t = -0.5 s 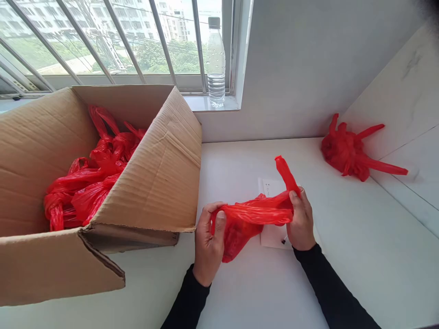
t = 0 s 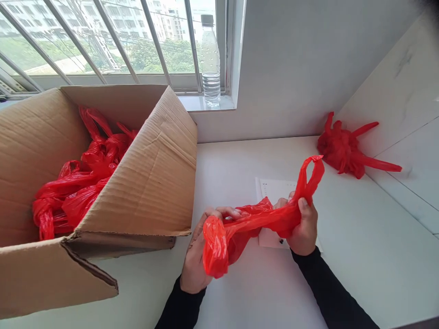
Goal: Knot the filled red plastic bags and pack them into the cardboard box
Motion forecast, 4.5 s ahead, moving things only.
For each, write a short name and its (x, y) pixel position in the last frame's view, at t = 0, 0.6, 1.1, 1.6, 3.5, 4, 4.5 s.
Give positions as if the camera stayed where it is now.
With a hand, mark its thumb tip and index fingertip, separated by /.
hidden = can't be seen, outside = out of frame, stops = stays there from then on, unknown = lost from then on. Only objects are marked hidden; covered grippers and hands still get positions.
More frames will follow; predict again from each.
red plastic bag: (250, 224) (247, 224) (273, 296) (296, 313) hidden hidden outside
left hand: (208, 226)/(223, 231) (228, 225)/(221, 227) (218, 288)/(217, 276) (195, 276)/(208, 266) unknown
right hand: (299, 198)/(290, 207) (277, 217)/(283, 207) (325, 271)/(322, 282) (351, 273)/(351, 284) unknown

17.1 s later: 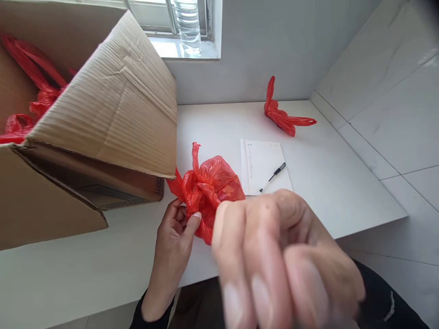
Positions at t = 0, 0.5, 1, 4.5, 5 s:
red plastic bag: (200, 211) (196, 224) (197, 224) (207, 217) (214, 224)

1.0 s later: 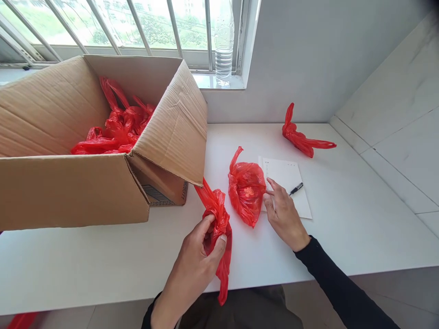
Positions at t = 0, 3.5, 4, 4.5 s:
red plastic bag: (218, 228) (228, 223) (235, 229) (244, 228)
left hand: (223, 232)/(224, 223) (230, 233)/(235, 231) (239, 250)/(239, 252) (222, 238)/(220, 246)

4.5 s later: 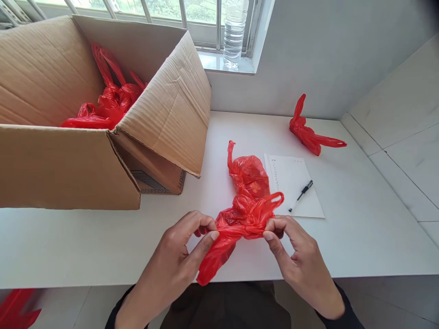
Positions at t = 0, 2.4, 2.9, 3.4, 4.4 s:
red plastic bag: (240, 224) (229, 224) (230, 221) (229, 224) (233, 225)
left hand: (216, 233)/(214, 241) (218, 236)/(225, 228) (216, 237)/(223, 228) (219, 242)/(228, 235) (203, 226)/(207, 226)

